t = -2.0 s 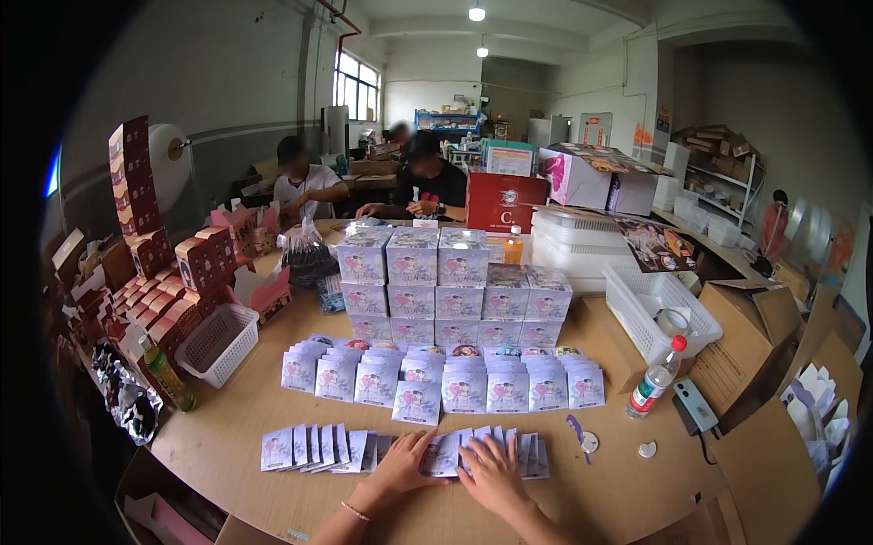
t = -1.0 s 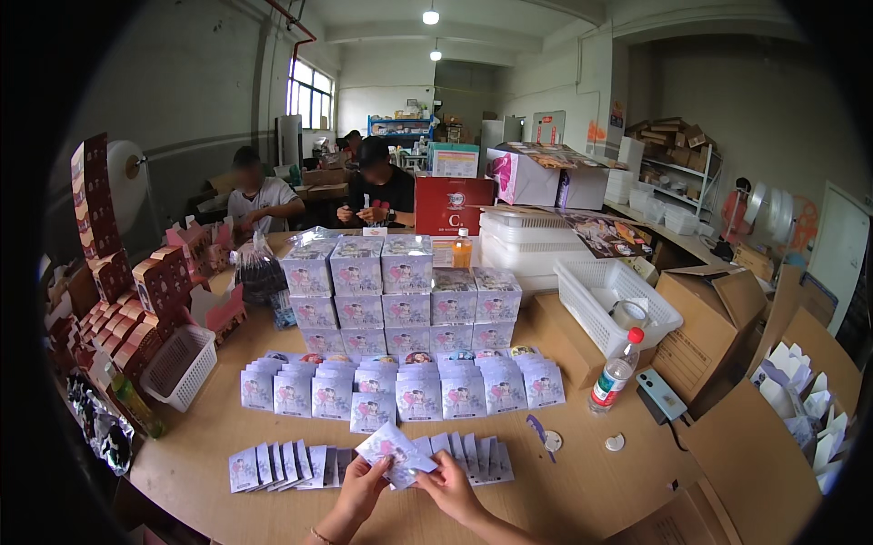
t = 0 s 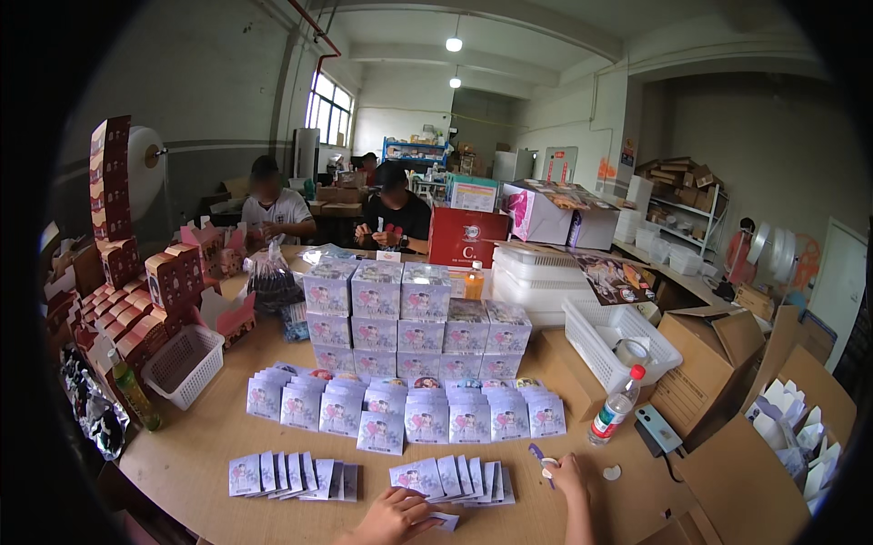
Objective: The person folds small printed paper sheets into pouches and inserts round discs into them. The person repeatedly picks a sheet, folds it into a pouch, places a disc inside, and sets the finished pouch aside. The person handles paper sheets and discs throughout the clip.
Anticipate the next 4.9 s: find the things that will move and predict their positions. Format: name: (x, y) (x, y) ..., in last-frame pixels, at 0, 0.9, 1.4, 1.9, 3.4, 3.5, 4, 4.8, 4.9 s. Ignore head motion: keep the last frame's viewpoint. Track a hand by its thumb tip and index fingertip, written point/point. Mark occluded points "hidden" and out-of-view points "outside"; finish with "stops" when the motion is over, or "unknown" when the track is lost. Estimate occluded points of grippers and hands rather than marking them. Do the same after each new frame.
lavender printed paper pouch: (441, 522) (433, 503) (434, 505) (438, 506) (438, 511) (438, 512) (436, 514) (404, 495) (392, 483)
small round white cutter: (550, 467) (454, 494) (451, 500) (455, 496) (453, 505) (452, 507) (451, 506) (436, 521) (428, 524)
left hand: (431, 520)/(427, 511) (419, 507)/(423, 495) (413, 505)/(419, 493) (417, 510)/(426, 495) (431, 505)/(432, 501) (428, 509)/(433, 502) (432, 505)/(432, 502) (395, 474)/(391, 477) (365, 452)/(369, 462)
right hand: (543, 465)/(558, 463) (448, 498)/(453, 491) (444, 503)/(445, 501) (450, 499)/(454, 490) (452, 508)/(455, 503) (452, 511)/(455, 507) (449, 511)/(456, 508) (434, 528)/(441, 523) (430, 530)/(434, 524)

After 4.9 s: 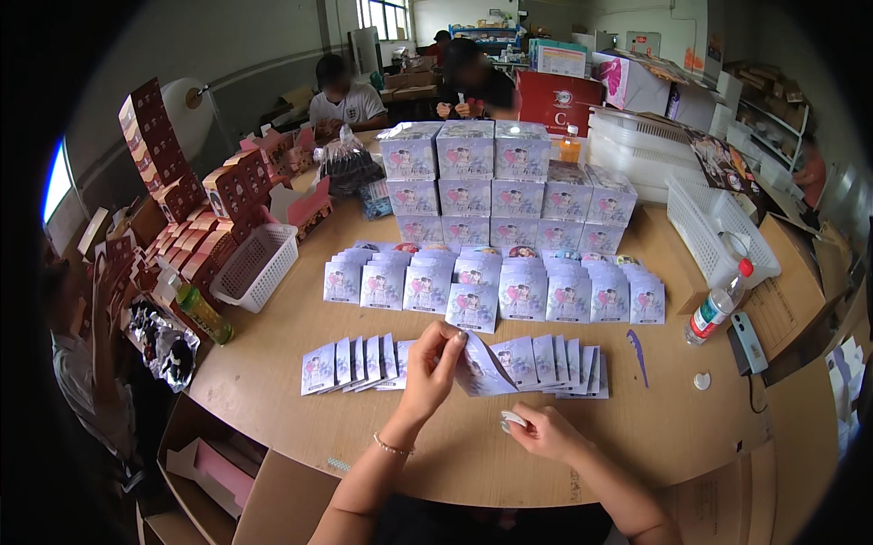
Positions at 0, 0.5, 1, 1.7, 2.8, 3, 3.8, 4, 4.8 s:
lavender printed paper pouch: (480, 368) (495, 361) (487, 380) (500, 391) (501, 381) (505, 376) (499, 375) stops
small round white cutter: (513, 418) (524, 432) stops
left hand: (452, 331)/(456, 342) (467, 337)/(482, 340) (518, 402)/(472, 350) (527, 418)/(484, 361) (527, 407)/(482, 350) (529, 402)/(482, 348) (528, 401)/(479, 346) (527, 398)/(478, 345) (519, 398)/(475, 348)
right hand: (513, 424)/(518, 418) (525, 411)/(534, 393) (544, 381)/(530, 360) (478, 332)/(480, 282) (507, 316)/(500, 259) (531, 321)/(524, 264) (536, 313)/(531, 261) (574, 319)/(575, 268) (542, 334)/(537, 310)

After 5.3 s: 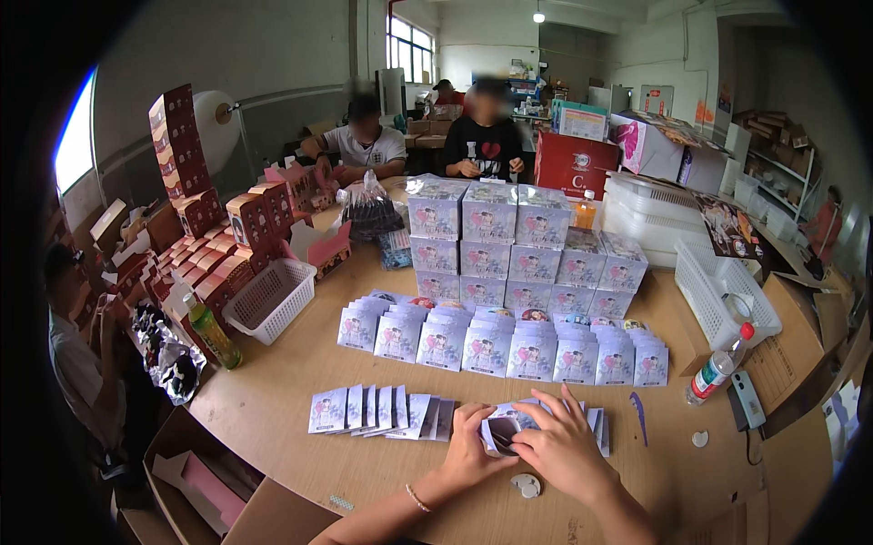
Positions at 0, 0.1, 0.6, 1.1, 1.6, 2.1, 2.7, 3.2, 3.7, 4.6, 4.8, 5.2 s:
lavender printed paper pouch: (499, 433) (499, 433) (503, 435) (493, 418) (481, 427) (482, 415) stops
round illustrated disc: hidden hidden (509, 434) (543, 376) (512, 401) (528, 386) (505, 404) (496, 410) (490, 407) (508, 400) (499, 406) (492, 409)
left hand: (518, 452)/(491, 408) (518, 452)/(491, 407) (519, 455)/(496, 409) (514, 440)/(474, 391) (511, 442)/(467, 400) (508, 433)/(466, 390) (505, 434)/(468, 393) (510, 436)/(469, 389) (508, 432)/(461, 385) (510, 435)/(462, 388) stops
right hand: (516, 448)/(521, 443) (518, 449)/(521, 444) (518, 443)/(522, 437) (567, 383)/(563, 378) (542, 398)/(533, 381) (547, 392)/(542, 369) (523, 410)/(524, 382) (512, 413)/(510, 391) (509, 413)/(504, 395) (525, 404)/(524, 380) (519, 411)/(517, 388) (515, 411)/(511, 392)

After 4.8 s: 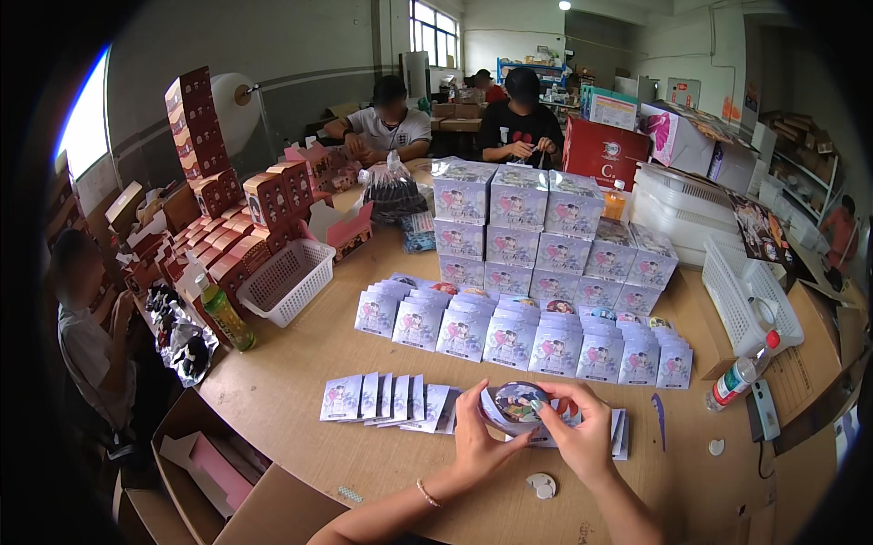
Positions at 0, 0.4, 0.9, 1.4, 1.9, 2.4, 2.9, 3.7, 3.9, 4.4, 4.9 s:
lavender printed paper pouch: (505, 414) (502, 415) (502, 414) (497, 413) (506, 414) (498, 419) (498, 412) (368, 314) (375, 315) (376, 311) (371, 319)
round illustrated disc: (520, 403) (512, 406) (513, 406) (501, 409) (508, 412) hidden hidden hidden hidden hidden hidden
left hand: (527, 433)/(482, 381) (529, 435)/(480, 387) (528, 433)/(480, 388) (527, 432)/(477, 386) (527, 430)/(484, 385) (528, 434)/(476, 391) (527, 432)/(477, 383) (391, 327)/(353, 300) (395, 331)/(357, 304) (396, 326)/(350, 296) (451, 358)/(417, 305)
right hand: (541, 409)/(540, 385) (537, 409)/(534, 389) (537, 409)/(535, 387) (524, 413)/(525, 402) (534, 419)/(540, 413) (525, 440)/(529, 429) (525, 426)/(530, 411) (562, 437)/(562, 409) (573, 436)/(572, 411) (576, 437)/(574, 415) (546, 435)/(558, 402)

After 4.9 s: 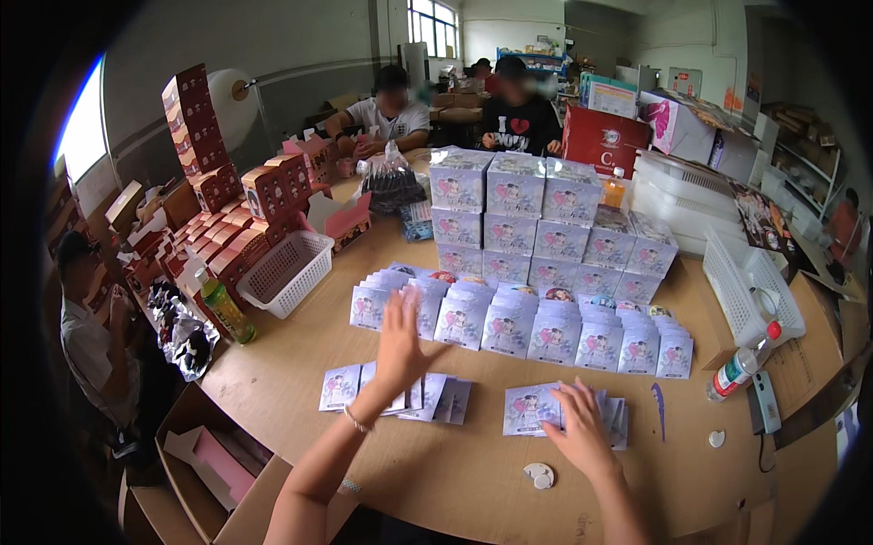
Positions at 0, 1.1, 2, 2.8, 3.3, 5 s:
small round white cutter: (540, 476) (537, 469) (556, 436) (558, 435) (555, 438) (547, 422)
lavender printed paper pouch: (531, 410) (516, 442) (532, 448) (533, 448) (533, 449) (520, 446)
left hand: (446, 347)/(411, 295) (514, 435)/(511, 427) (527, 444)/(527, 435) (529, 444)/(527, 434) (528, 443)/(527, 434) (520, 433)/(514, 429)
right hand: (543, 424)/(554, 390) (535, 476)/(553, 460) (550, 443)/(548, 429) (547, 441)/(550, 424) (543, 444)/(545, 425) (545, 426)/(545, 421)

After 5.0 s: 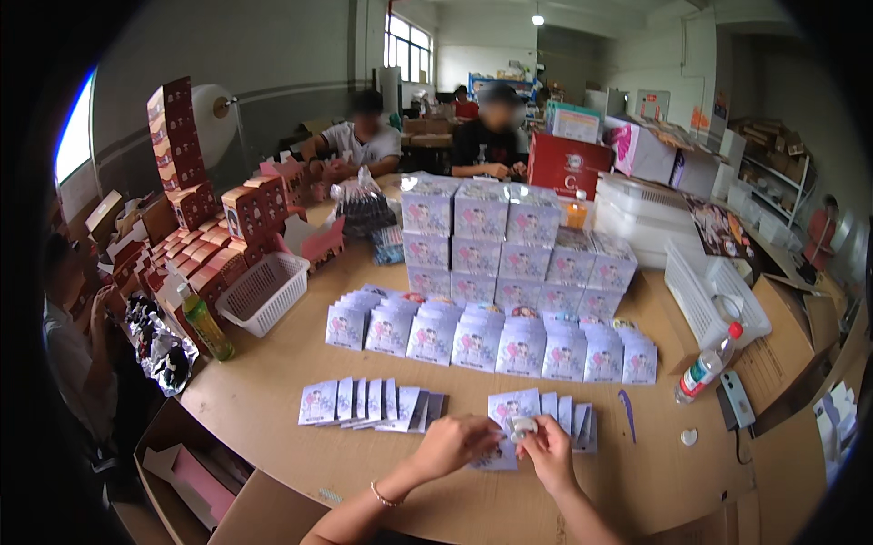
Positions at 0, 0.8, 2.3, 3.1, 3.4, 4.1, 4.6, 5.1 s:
small round white cutter: (521, 428) (531, 439) (528, 441) (529, 442) (525, 441) (524, 444) (523, 442) (544, 435)
lavender printed paper pouch: (496, 452) (508, 451) (512, 444) (514, 445) (511, 445) (510, 447) (509, 448) (516, 444)
right hand: (520, 434)/(520, 430) (524, 448)/(527, 439) (524, 446)/(527, 441) (522, 448)/(526, 443) (519, 447)/(522, 443) (518, 448)/(522, 445) (519, 448)/(522, 443) (539, 438)/(542, 434)

